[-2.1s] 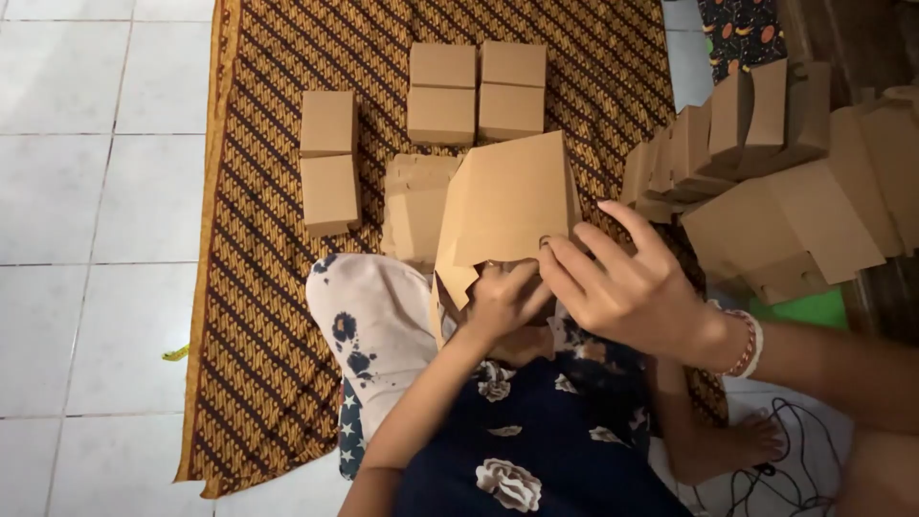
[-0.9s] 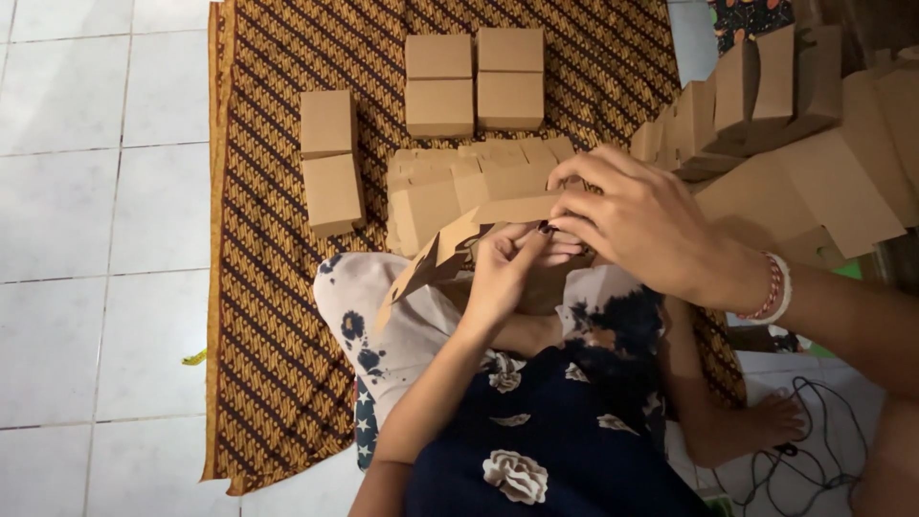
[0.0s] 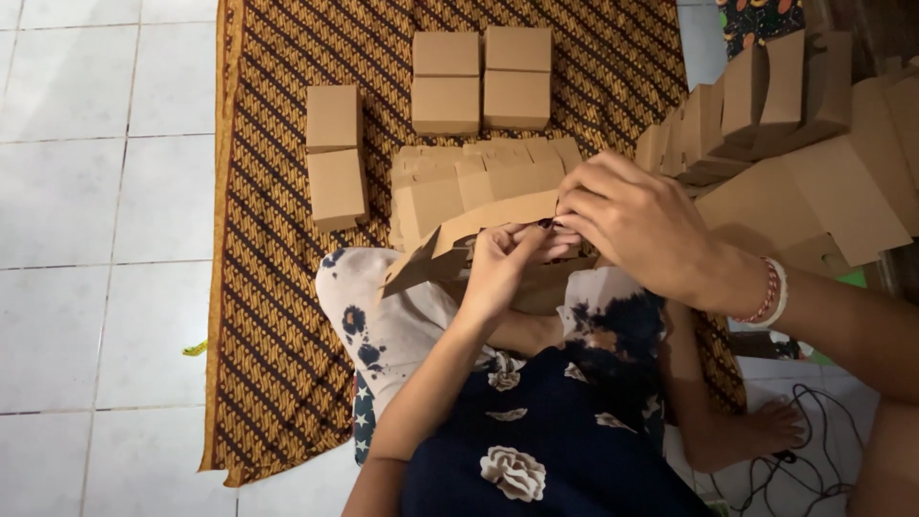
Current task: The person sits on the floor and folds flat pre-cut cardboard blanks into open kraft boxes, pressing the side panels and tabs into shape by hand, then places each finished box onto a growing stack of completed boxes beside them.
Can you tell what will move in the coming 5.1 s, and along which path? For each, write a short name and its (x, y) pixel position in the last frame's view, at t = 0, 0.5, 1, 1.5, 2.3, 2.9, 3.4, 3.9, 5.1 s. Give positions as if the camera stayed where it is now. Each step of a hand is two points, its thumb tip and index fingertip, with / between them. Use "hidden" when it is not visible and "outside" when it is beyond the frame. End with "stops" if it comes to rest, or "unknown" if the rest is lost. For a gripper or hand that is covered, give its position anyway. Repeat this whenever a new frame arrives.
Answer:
kraft cardboard box blank: (485, 230) (474, 237) (474, 237) (474, 230) (506, 229) (524, 235) (509, 228) (506, 208) (461, 227)
left hand: (549, 226)/(558, 224) (542, 230)/(549, 220) (547, 226)/(550, 220) (539, 223)/(550, 224) (510, 218)/(537, 212) (444, 201)/(496, 214) (474, 216)/(488, 218) (483, 211)/(490, 200) (529, 225)/(502, 196)
right hand: (563, 210)/(577, 209) (578, 215)/(564, 207) (573, 193)/(572, 201) (574, 203)/(567, 209) (584, 183)/(575, 174) (594, 183)/(593, 182) (614, 193)/(609, 190) (613, 176)/(600, 168) (494, 182)/(496, 184)

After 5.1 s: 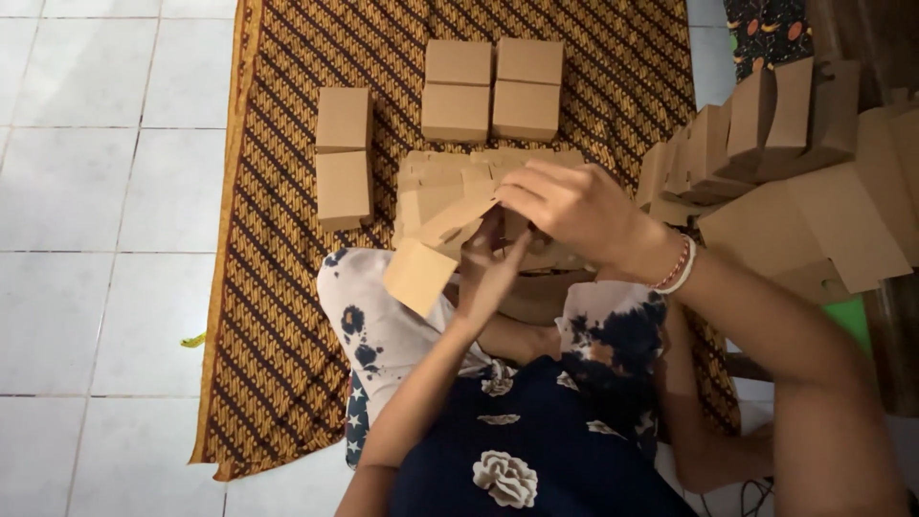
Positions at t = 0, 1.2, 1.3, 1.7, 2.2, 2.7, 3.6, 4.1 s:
kraft cardboard box blank: (467, 233) (487, 207) (487, 204) (490, 205) (490, 202) (488, 202) stops
left hand: (533, 234)/(508, 205) (496, 214)/(498, 204) (495, 216)/(495, 203) (493, 219)/(497, 210) (500, 220)/(497, 208) (508, 229)/(496, 209) (489, 211)/(485, 214) (500, 214)/(509, 215)
right hand: (502, 190)/(504, 192) (518, 193)/(530, 195) (518, 195)/(528, 195) (517, 197)/(527, 198) (515, 196)/(526, 195) (518, 199)/(524, 199) (513, 218)/(522, 211) (501, 230)/(487, 201)

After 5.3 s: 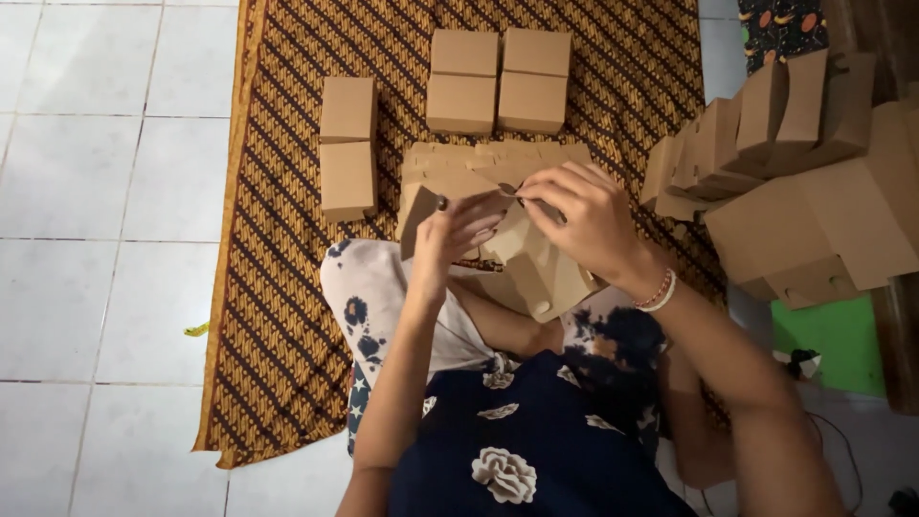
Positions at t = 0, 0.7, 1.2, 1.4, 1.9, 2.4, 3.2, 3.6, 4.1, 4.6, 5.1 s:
kraft cardboard box blank: (510, 237) (500, 212) (498, 216) (490, 214) (489, 211) (488, 208) (483, 198) (481, 191) (480, 198) (491, 198) (530, 166)
left hand: (447, 200)/(481, 198) (428, 193)/(438, 213) (446, 196)/(440, 182) (457, 205)/(451, 184) (479, 215)/(471, 193) (482, 212)/(476, 194) (489, 209)/(485, 191) (494, 211)/(485, 184) (512, 222)/(508, 190) (481, 209)/(484, 183) (464, 213)/(424, 182)
right hand: (528, 196)/(528, 197) (526, 196)/(526, 200) (527, 189)/(526, 192) (518, 193)/(513, 190) (512, 191)/(509, 188) (513, 188)/(512, 186) (503, 192)/(506, 192) (502, 195)/(500, 193) (522, 189)/(522, 184) (554, 177)/(558, 171) (627, 161)/(626, 154)

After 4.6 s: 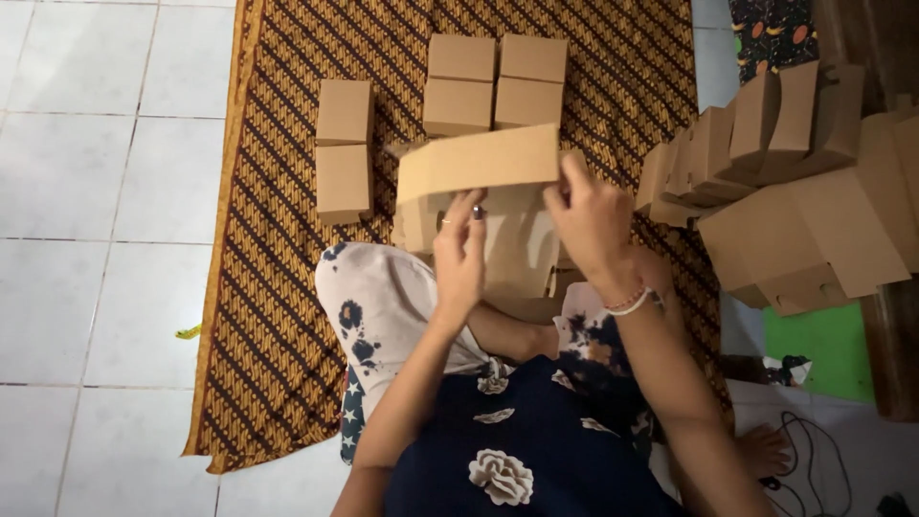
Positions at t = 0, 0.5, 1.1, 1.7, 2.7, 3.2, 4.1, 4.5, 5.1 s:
kraft cardboard box blank: (491, 201) (531, 170) (531, 168) (496, 220) (502, 228) (503, 209) (479, 192) (459, 185) (452, 181)
left hand: (481, 212)/(484, 185) (464, 215)/(424, 184) (441, 206)/(451, 172) (421, 228)/(451, 211) (422, 236)/(450, 218) (465, 217)/(472, 223) (475, 211)/(480, 215) (453, 202)/(455, 205) (447, 205)/(443, 193)
right hand: (554, 181)/(559, 174) (627, 165)/(626, 159) (587, 208)/(605, 192) (575, 189)/(575, 161) (537, 188)/(533, 188) (539, 185)/(536, 188) (527, 210)/(529, 194) (542, 205)/(547, 202) (521, 198)/(520, 196)

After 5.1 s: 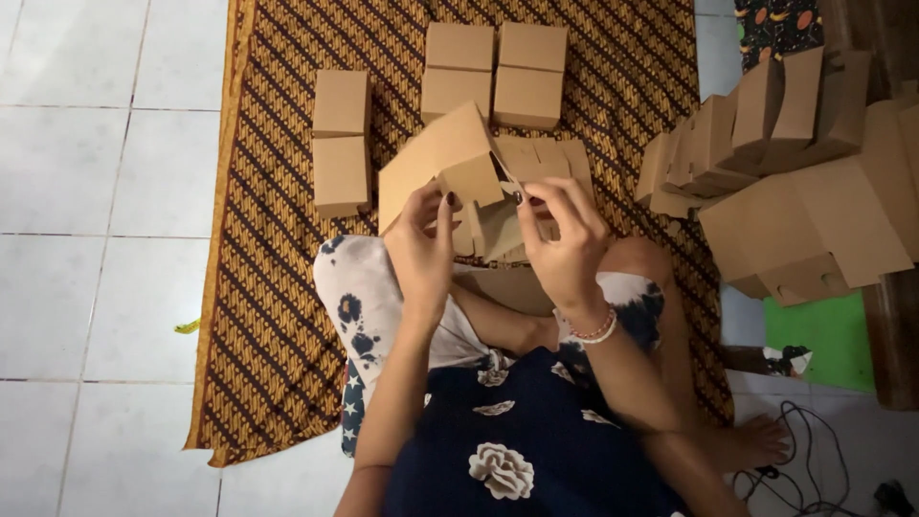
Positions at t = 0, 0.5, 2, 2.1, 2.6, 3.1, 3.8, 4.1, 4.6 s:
kraft cardboard box blank: (452, 175) (441, 167) (463, 184) (467, 189) (459, 187) (470, 174) (448, 185) (444, 192) (433, 199)
left hand: (447, 199)/(443, 188) (463, 213)/(453, 189) (513, 227)/(465, 190) (528, 241)/(477, 198) (539, 262)/(512, 241) (459, 218)/(469, 209) (483, 218)/(464, 205) (475, 219)/(459, 206) (473, 219)/(457, 203)
right hand: (522, 193)/(521, 190) (516, 200)/(517, 198) (548, 169)/(544, 178) (551, 166)/(547, 174) (543, 179)/(537, 184) (536, 192)/(530, 195) (525, 199)/(523, 203) (550, 177)/(551, 184) (534, 189)/(539, 203)

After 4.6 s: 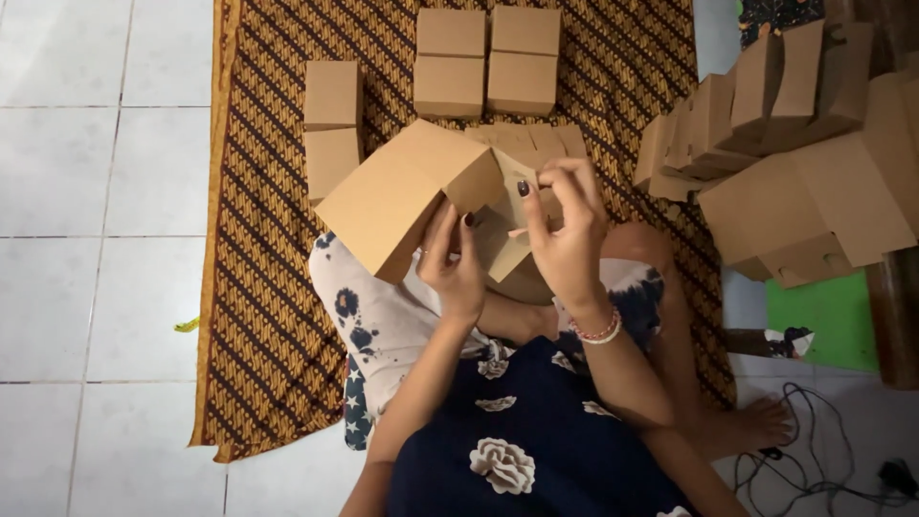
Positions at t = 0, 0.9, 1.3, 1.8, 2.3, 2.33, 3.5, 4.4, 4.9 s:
kraft cardboard box blank: (424, 194) (422, 173) (442, 177) (433, 180) (433, 183) (434, 183) (442, 178) (456, 191) (459, 196)
left hand: (465, 212)/(448, 197) (471, 208)/(460, 192) (477, 208)/(465, 197) (483, 212)/(473, 199) (490, 212)/(480, 197) (490, 210)/(480, 195) (485, 213)/(468, 191) (498, 220)/(483, 189) (488, 210)/(466, 182)
right hand: (526, 180)/(532, 194) (516, 194)/(528, 211) (515, 201)/(532, 223) (509, 200)/(519, 218) (507, 196)/(518, 210) (508, 196)/(518, 210) (494, 199)/(503, 199) (495, 198)/(502, 201) (504, 186)/(509, 191)

